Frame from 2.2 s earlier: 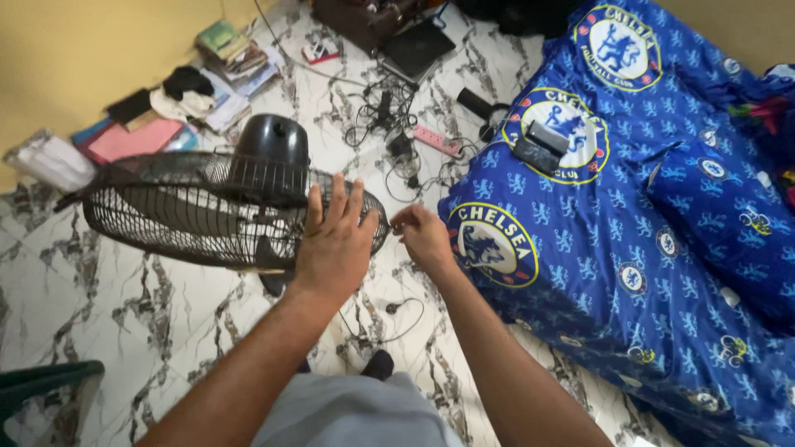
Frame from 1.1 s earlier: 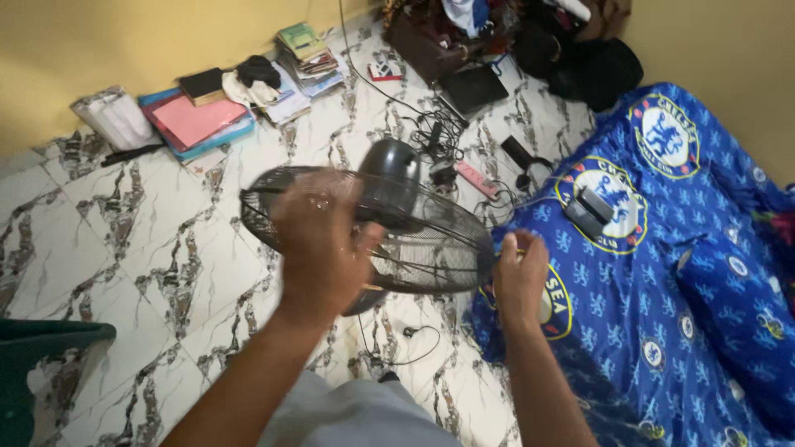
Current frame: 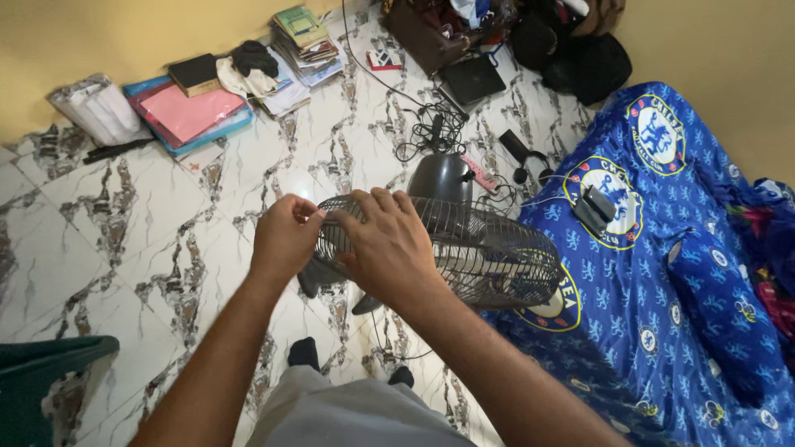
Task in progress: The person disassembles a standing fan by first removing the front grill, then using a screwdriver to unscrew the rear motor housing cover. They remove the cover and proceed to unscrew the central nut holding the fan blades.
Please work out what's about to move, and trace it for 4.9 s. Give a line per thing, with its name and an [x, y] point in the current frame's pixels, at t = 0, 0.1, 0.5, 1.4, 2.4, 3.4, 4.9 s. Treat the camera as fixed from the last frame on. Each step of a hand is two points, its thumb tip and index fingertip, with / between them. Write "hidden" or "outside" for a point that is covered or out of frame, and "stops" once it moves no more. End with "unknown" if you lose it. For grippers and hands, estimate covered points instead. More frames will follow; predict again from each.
black standing fan: [440, 214] [440, 213] [438, 214] [430, 214] [439, 215] [422, 210] [465, 201]
round wire front grill with yellow cap: [435, 273] [435, 273] [436, 276] [430, 274] [444, 277] [433, 272] [421, 259]
left hand: [322, 211]/[312, 214] [325, 211]/[316, 217] [327, 211]/[317, 210] [297, 207]/[309, 215] [327, 241]/[328, 246] [291, 203]/[299, 213] [575, 327]/[587, 279]
right hand: [342, 259]/[339, 209] [341, 258]/[337, 211] [346, 252]/[339, 222] [344, 256]/[346, 222] [355, 249]/[357, 230] [323, 268]/[314, 234] [500, 261]/[481, 252]

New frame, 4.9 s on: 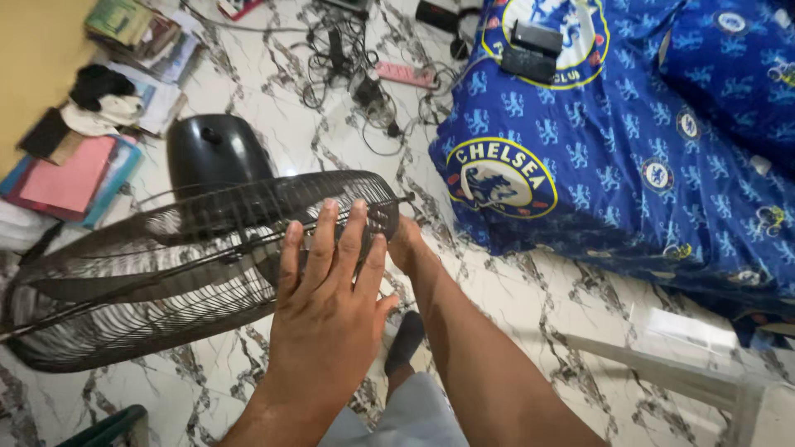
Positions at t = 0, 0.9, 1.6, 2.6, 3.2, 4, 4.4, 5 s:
black standing fan: [224, 205] [210, 211] [220, 217] [246, 210] [239, 206] stops
round wire front grill with yellow cap: [211, 304] [192, 305] [83, 367] [133, 366] [132, 368] outside outside outside
left hand: [395, 305]/[380, 239] [392, 278]/[381, 222] [344, 309]/[324, 257] [36, 353]/[16, 356] [52, 337]/[63, 361] [61, 428]/outside outside outside
right hand: [380, 204]/[359, 204] [374, 213]/[355, 214] [361, 241]/[363, 209] [379, 235]/[385, 209] [386, 233]/[385, 218] [345, 287]/[348, 276] [277, 347]/[277, 349] [212, 394]/[218, 393]

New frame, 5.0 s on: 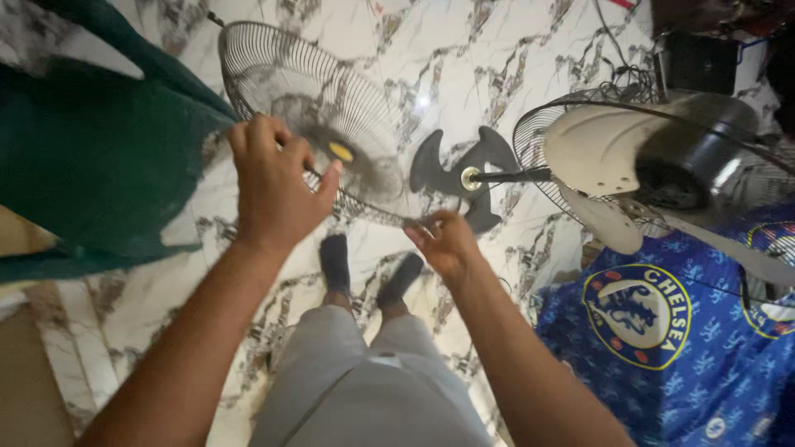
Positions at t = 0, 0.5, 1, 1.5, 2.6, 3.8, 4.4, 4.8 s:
round wire front grill with yellow cap: [329, 137] [381, 133] [373, 136] [373, 147] [367, 150] [383, 149] stops
left hand: [336, 167]/[305, 164] [371, 193]/[346, 174] [411, 199]/[396, 176] [410, 189]/[396, 162] [404, 203]/[395, 176] [569, 287]/[567, 230] [728, 325]/[758, 270] [762, 328]/outside
right hand: [434, 213]/[432, 216] [438, 188]/[435, 196] [408, 192]/[419, 182] [409, 200]/[416, 192] [404, 203]/[401, 209] [575, 308]/[575, 292] [760, 336]/outside [746, 332]/outside

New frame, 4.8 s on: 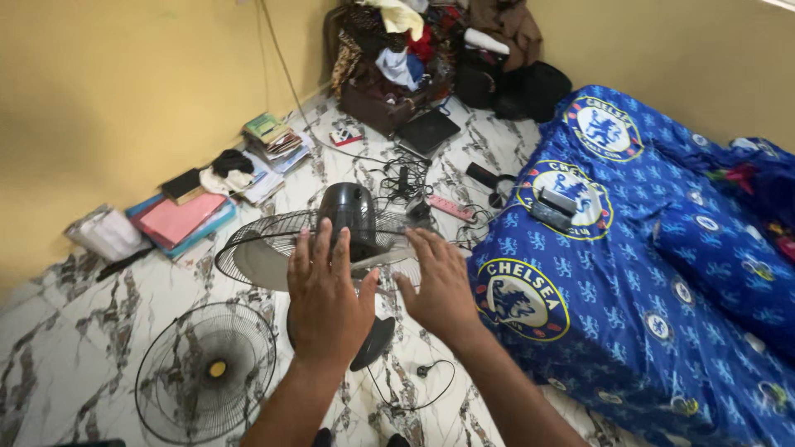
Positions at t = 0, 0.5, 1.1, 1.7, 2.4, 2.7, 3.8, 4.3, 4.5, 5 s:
left hand: [375, 274]/[341, 231] [363, 253]/[333, 216] [372, 277]/[343, 224] outside/[700, 400] outside outside outside outside outside [742, 440]/[728, 440]
right hand: [397, 277]/[411, 230] [375, 310]/[390, 264] [392, 332]/[416, 274] outside outside outside outside outside outside outside

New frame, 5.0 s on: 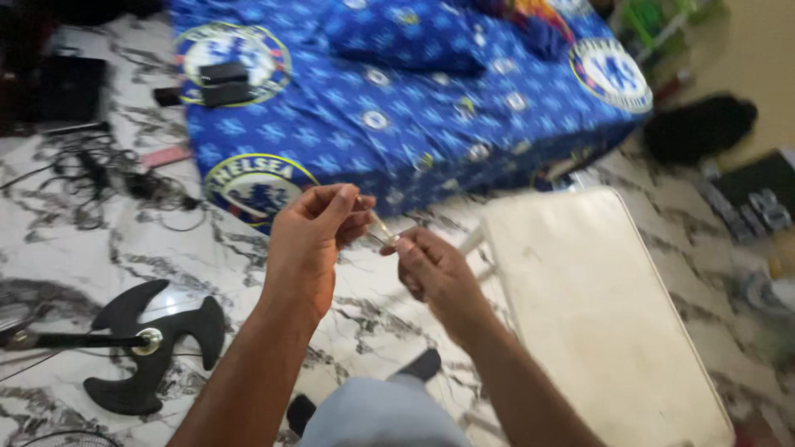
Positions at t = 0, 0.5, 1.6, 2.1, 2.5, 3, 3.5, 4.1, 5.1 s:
black standing fan: [62, 340] [62, 340] outside outside outside outside outside outside outside
small thin screwdriver: [384, 232] [211, 263] [7, 287] [28, 295] [50, 297] [25, 276] [23, 295] outside outside
left hand: [348, 191]/[351, 195] [76, 251]/[93, 254] outside outside outside outside outside outside outside
right hand: [405, 241]/[387, 254] [173, 308]/[177, 300] outside outside outside outside outside outside outside

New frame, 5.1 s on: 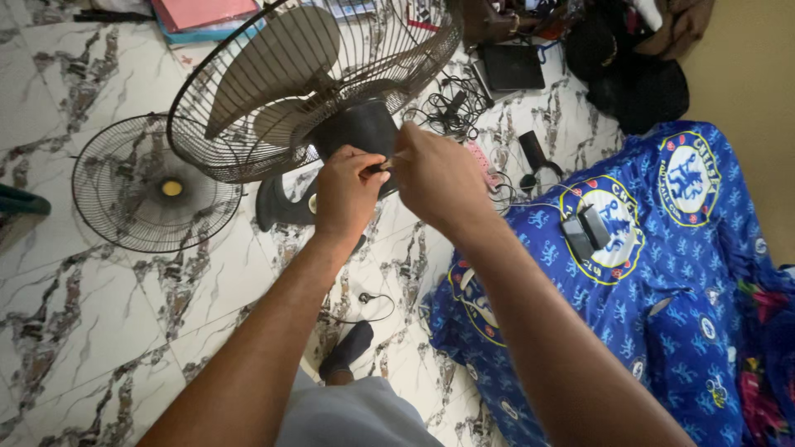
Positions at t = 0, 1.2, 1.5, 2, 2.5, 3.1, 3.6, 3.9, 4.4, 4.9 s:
small thin screwdriver: [390, 163] [382, 176] [380, 178] [378, 181] [379, 185] [378, 187] [378, 188] [384, 185] hidden hidden
left hand: [386, 176]/[382, 162] [385, 184]/[379, 171] [383, 183]/[378, 176] [381, 184]/[374, 178] [378, 193]/[379, 179] [376, 189]/[380, 184] [375, 186]/[374, 187] [384, 191]/[380, 184] [381, 184]/[377, 187] [393, 187]/[387, 186]
right hand: [400, 158]/[404, 153] [388, 163]/[404, 159] [390, 173]/[393, 159] [384, 164]/[402, 173] [388, 183]/[388, 164] [396, 183]/[400, 180] [375, 168]/[402, 175] [387, 179]/[403, 173] [385, 168]/[406, 170] [393, 171]/[415, 174]

